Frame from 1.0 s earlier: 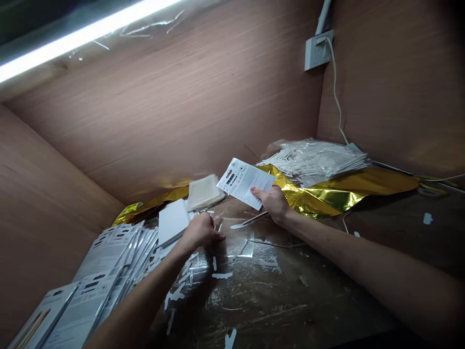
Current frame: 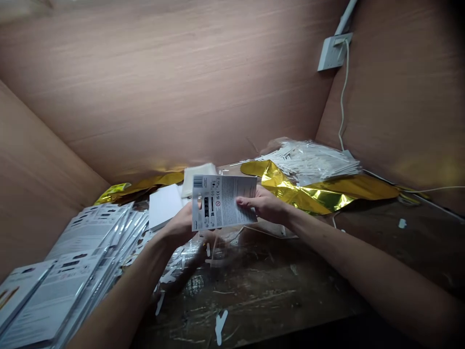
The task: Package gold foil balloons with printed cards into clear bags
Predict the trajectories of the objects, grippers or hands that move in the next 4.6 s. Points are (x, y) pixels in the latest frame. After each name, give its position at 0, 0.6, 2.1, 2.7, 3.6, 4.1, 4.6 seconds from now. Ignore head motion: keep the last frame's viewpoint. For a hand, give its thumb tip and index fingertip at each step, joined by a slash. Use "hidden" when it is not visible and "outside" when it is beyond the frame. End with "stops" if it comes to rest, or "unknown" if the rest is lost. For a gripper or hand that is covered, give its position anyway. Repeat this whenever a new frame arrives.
folded printed card: (224, 202) (236, 218) (235, 194) (209, 203) (198, 208) (184, 206) (182, 206)
clear plastic bag: (190, 260) (176, 193) (194, 201) (209, 205) (200, 210) (188, 209) (185, 208)
thin white straw: hidden hidden hidden hidden hidden (227, 177) (228, 164)
left hand: (217, 214)/(218, 213) (186, 196)/(184, 191) (195, 202)/(201, 197) (204, 206)/(201, 202) (205, 208)/(202, 200) (195, 205)/(195, 202) (185, 203)/(186, 200)
right hand: (236, 200)/(238, 202) (243, 207)/(244, 208) (239, 193)/(243, 199) (230, 204)/(238, 213) (220, 216)/(222, 214) (230, 178)/(233, 178) (236, 169)/(238, 169)

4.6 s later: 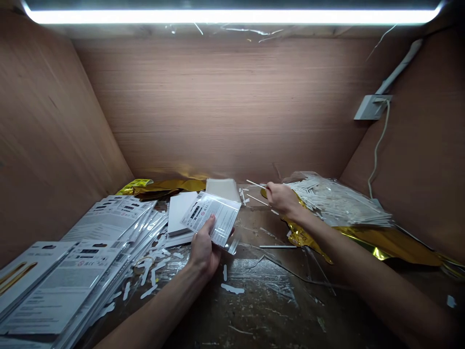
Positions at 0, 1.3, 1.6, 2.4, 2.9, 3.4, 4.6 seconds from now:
folded printed card: (212, 218) (228, 226) (228, 217) (227, 218) (223, 238) (220, 268) (188, 278)
clear plastic bag: (214, 221) (230, 230) (229, 220) (227, 220) (223, 238) (220, 268) (188, 278)
thin white straw: (258, 185) (251, 206) hidden hidden hidden hidden hidden
left hand: (216, 216)/(216, 213) (234, 225)/(234, 222) (239, 230)/(238, 226) (229, 226)/(231, 225) (227, 244)/(228, 241) (238, 316)/(228, 320) (204, 268)/(184, 281)
right hand: (266, 193)/(266, 193) (263, 218)/(254, 208) (249, 234)/(247, 238) (252, 225)/(254, 226) (263, 270)/(251, 244) (254, 278)/(253, 282) (324, 218)/(323, 212)

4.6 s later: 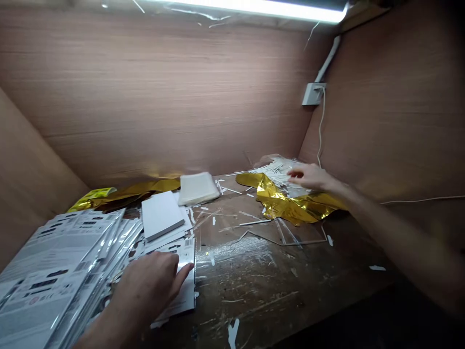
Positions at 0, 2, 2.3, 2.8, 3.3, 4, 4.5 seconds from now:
folded printed card: (174, 276) (135, 288) stops
clear plastic bag: (174, 276) (135, 288) stops
gold foil balloon: (291, 205) (196, 265) (194, 267) (198, 272) (205, 262) (192, 250) (188, 249)
right hand: (288, 192)/(287, 187) (222, 239)/(221, 243) (205, 229)/(191, 223) (230, 229)/(220, 225) (254, 286)/(229, 254) (252, 243)/(242, 242) (240, 249)/(239, 250)

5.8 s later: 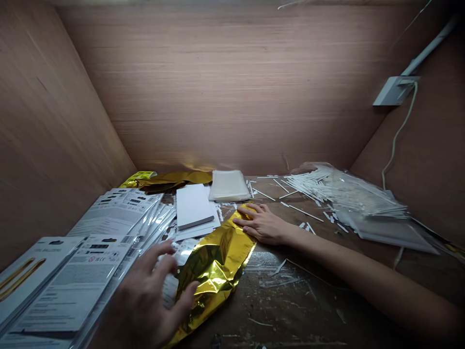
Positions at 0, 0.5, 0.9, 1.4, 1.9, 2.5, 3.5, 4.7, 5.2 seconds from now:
gold foil balloon: (217, 267) (224, 254) (236, 250) (255, 245) (258, 240) (248, 240) (245, 251) (241, 254) (240, 254)
left hand: (192, 282)/(183, 273) (217, 305)/(224, 280) (213, 297)/(230, 277) (219, 278)/(234, 266) (235, 269)/(249, 257) (234, 271)/(246, 259) (256, 289)/(247, 270) (250, 286)/(247, 278) (232, 275)/(248, 266)
right hand: (244, 229)/(233, 221) (246, 229)/(236, 221) (245, 289)/(228, 243) (263, 251)/(249, 251) (263, 249)/(249, 251) (281, 205)/(271, 229) (267, 239)/(254, 232) (269, 247)/(249, 239) (275, 256)/(251, 245)

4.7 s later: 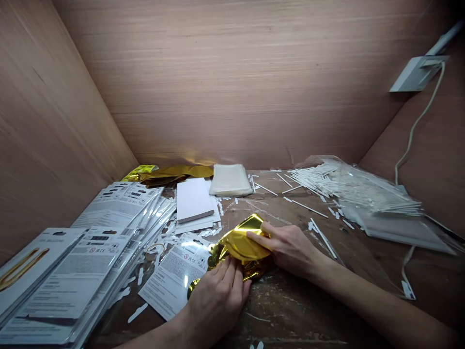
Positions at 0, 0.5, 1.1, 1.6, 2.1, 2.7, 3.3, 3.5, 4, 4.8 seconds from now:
gold foil balloon: (240, 249) (239, 248) (245, 246) (259, 249) (262, 247) (259, 248) (249, 252) (247, 252) (248, 251) (251, 257)
left hand: (248, 281)/(245, 273) (229, 269)/(246, 261) (222, 255)/(227, 253) (261, 233)/(258, 238) (261, 247)/(257, 220) (252, 251)/(270, 251) (236, 244)/(241, 250) (237, 241)/(246, 242) (249, 233)/(242, 241) (241, 234)/(238, 226)
right hand: (268, 242)/(248, 234) (275, 252)/(250, 240) (267, 255)/(253, 247) (268, 258)/(266, 252) (267, 262)/(264, 230) (272, 241)/(271, 217) (255, 257)/(243, 233) (254, 260)/(234, 239) (255, 257)/(249, 253) (255, 247)/(254, 240)

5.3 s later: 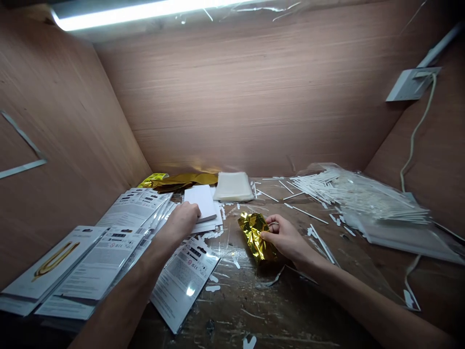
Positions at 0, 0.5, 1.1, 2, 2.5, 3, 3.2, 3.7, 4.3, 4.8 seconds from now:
gold foil balloon: (256, 238) (257, 238) (272, 214) (259, 280) (262, 277) (256, 265) (256, 263) (254, 260) hidden hidden
folding printed card, white inside: (200, 202) (200, 201) (230, 210) (247, 239) (247, 239) (247, 239) (247, 239) (247, 235) (259, 264) (257, 263)
left hand: (200, 220)/(199, 224) (196, 216)/(200, 218) (226, 245)/(230, 248) (254, 254)/(255, 246) (262, 290)/(262, 260) (262, 295)/(260, 257) (257, 289)/(259, 254) (255, 285)/(258, 253) (259, 279)/(275, 264) (235, 245)/(241, 242)
right hand: (261, 235)/(264, 224) (261, 237)/(264, 225) (276, 215)/(278, 202) (257, 258)/(256, 245) (264, 257)/(255, 242) (254, 246)/(253, 238) (255, 244)/(253, 240) (254, 224)/(251, 214) (263, 234)/(258, 240) (260, 262)/(247, 228)

